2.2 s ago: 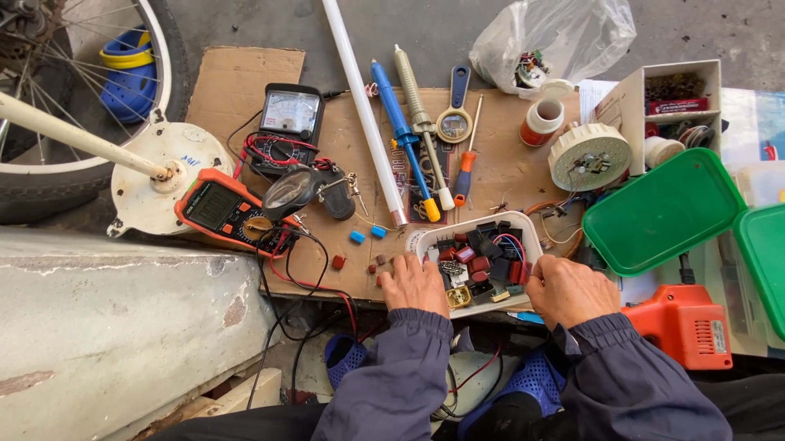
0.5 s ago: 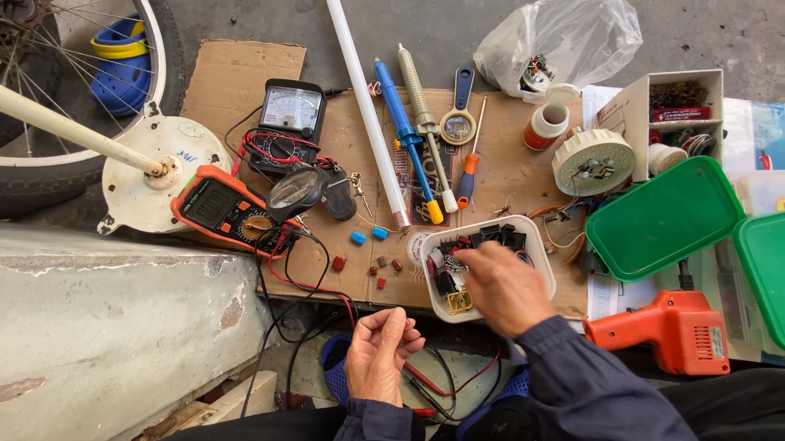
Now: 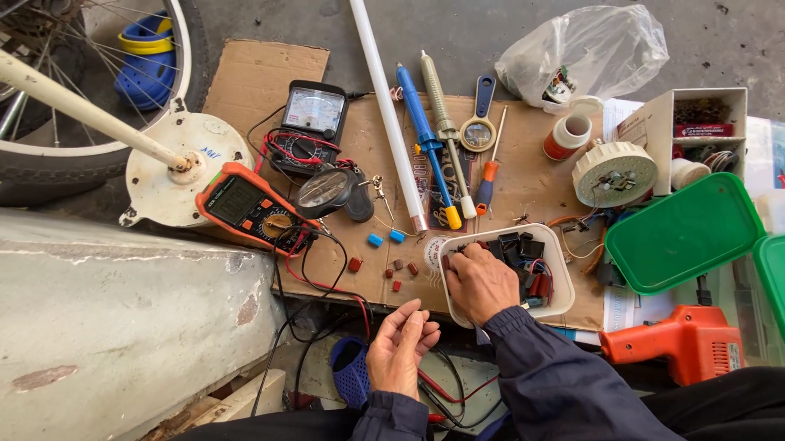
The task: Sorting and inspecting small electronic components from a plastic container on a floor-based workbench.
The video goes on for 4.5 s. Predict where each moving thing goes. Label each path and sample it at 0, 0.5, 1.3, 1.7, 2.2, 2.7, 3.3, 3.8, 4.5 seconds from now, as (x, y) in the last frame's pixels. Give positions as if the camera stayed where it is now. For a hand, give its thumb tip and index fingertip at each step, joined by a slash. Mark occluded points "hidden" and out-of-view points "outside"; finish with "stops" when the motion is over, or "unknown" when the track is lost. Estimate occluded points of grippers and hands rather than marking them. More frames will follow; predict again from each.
left hand: (417, 318)/(417, 305) (416, 313)/(417, 302) (440, 298)/(446, 289) (439, 305)/(450, 317) (450, 302)/(454, 319) stops
right hand: (451, 271)/(459, 271) (450, 270)/(455, 266) (494, 274)/(489, 265) (486, 262)/(489, 253) (484, 294)/(475, 272) (470, 283)/(467, 264) (501, 295)/(510, 296) (504, 284)/(508, 290) (494, 276)/(502, 257)

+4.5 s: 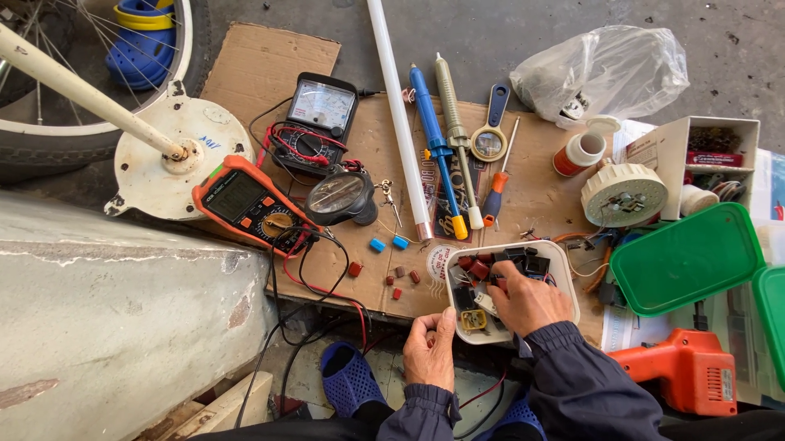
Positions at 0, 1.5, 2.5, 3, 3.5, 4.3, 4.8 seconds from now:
small orange capacitor: hidden hidden hidden (561, 278) (602, 286) (592, 261) (525, 247)
left hand: (449, 312)/(449, 327) (449, 314)/(447, 325) (449, 316)/(449, 324) (442, 311)/(444, 319) (431, 311)/(432, 318) (428, 309)/(431, 315) (444, 308)/(444, 318)
right hand: (494, 290)/(502, 271) (492, 287)/(495, 274) (488, 282)/(497, 285) (570, 284)/(569, 273) (624, 296)/(607, 278) (610, 277)/(596, 261) (547, 251)/(527, 244)

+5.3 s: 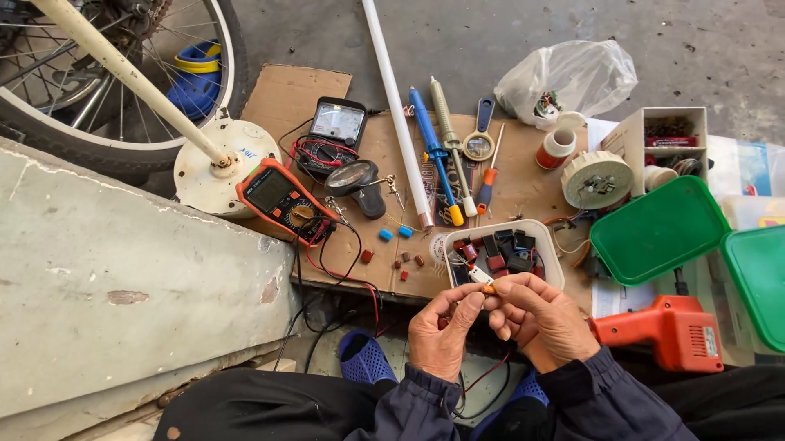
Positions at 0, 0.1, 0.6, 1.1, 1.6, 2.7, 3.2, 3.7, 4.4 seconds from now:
small orange capacitor: (488, 289) (489, 293) (487, 295) (488, 296) (487, 295) (480, 306) (479, 320) (468, 319) (470, 319)
left hand: (478, 302)/(480, 289) (481, 305)/(480, 291) (481, 308)/(480, 297) (481, 308)/(480, 297) (478, 308)/(477, 296) (460, 314)/(474, 310) unknown
right hand: (509, 286)/(501, 285) (509, 289)/(501, 288) (509, 292)/(500, 291) (510, 292)/(497, 289) (512, 294)/(499, 290) (510, 304)/(498, 305) (490, 321)/(489, 317) stops

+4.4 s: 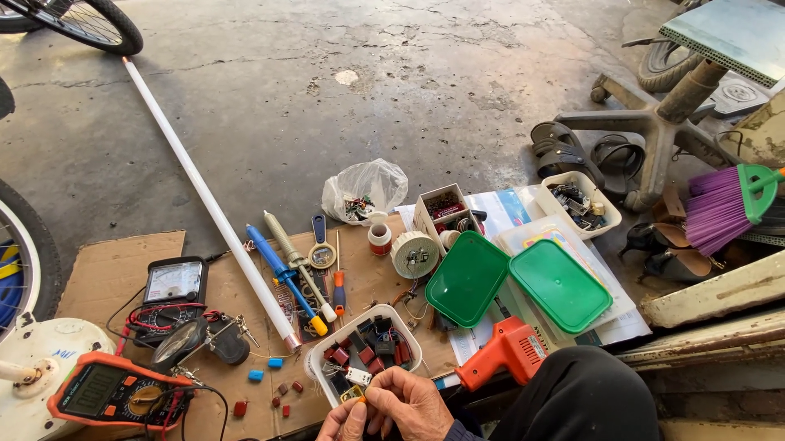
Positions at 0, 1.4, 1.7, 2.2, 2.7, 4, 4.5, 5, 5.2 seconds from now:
small orange capacitor: (363, 399) (398, 362) (412, 284) hidden hidden hidden hidden hidden hidden
white divided parts box: (446, 216) (448, 221) (453, 222) (472, 208) (468, 212) (507, 195) stops
green plastic lid: (467, 279) (467, 279) (467, 279) (467, 279) (467, 279) (442, 346) (450, 335) (461, 322) (461, 322)
left hand: (359, 411)/(362, 405) (395, 371)/(394, 370) (410, 291)/(410, 290) (431, 220)/(428, 220) (395, 271)/(402, 265) (407, 384)/(402, 388) unknown
right hand: (373, 393)/(372, 395) (432, 241)/(465, 194) (442, 231)/(471, 188) (452, 211)/(492, 180) (455, 219)/(487, 180) (493, 197)/(531, 169) stops

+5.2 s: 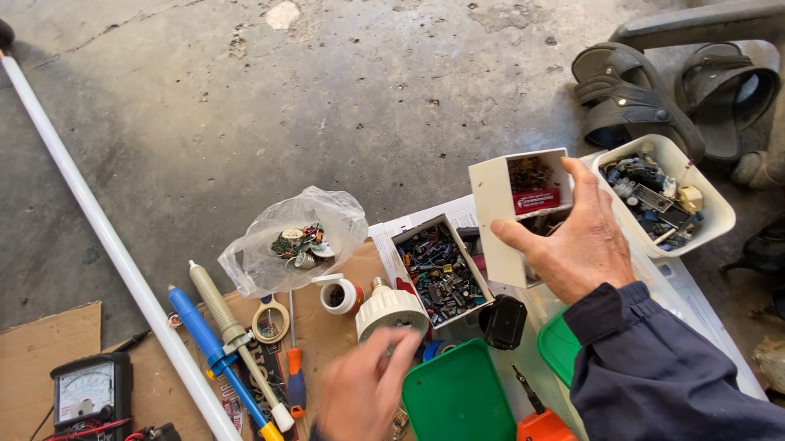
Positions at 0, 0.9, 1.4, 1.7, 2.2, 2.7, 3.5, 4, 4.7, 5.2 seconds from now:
white divided parts box: (525, 214) (501, 211) (450, 253) (453, 256) (460, 253) (457, 233) stops
left hand: (413, 348)/(414, 345) (424, 272)/(414, 279) outside outside outside outside outside outside stops
right hand: (503, 230)/(568, 161) (483, 233)/(550, 158) (432, 269)/(478, 201) (428, 273)/(474, 209) (434, 270)/(482, 211) (354, 398)/(350, 371) outside/(359, 429) outside/(338, 423) (349, 440)/(351, 405) (338, 440)/(341, 420)

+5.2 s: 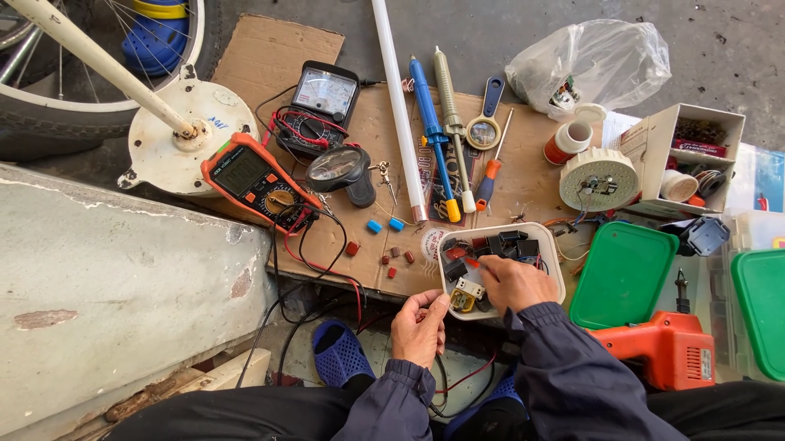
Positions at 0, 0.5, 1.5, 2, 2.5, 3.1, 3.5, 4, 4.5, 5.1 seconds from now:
small bright orange plastic piece: (472, 262) (471, 268) (475, 290) (403, 144) outside outside outside outside hidden hidden
left hand: (444, 298)/(441, 297) (445, 299)/(443, 298) (463, 287)/(467, 299) (457, 294)/(464, 316) (441, 301)/(452, 299) (448, 299)/(444, 305) stops
right hand: (486, 271)/(485, 262) (477, 275)/(486, 265) (499, 298)/(489, 300) (479, 316)/(474, 300) (464, 172)/(489, 76) (516, 285)/(496, 280) (532, 263)/(511, 258) (521, 273)/(499, 270) (532, 257)/(512, 253) (497, 272)/(499, 256)

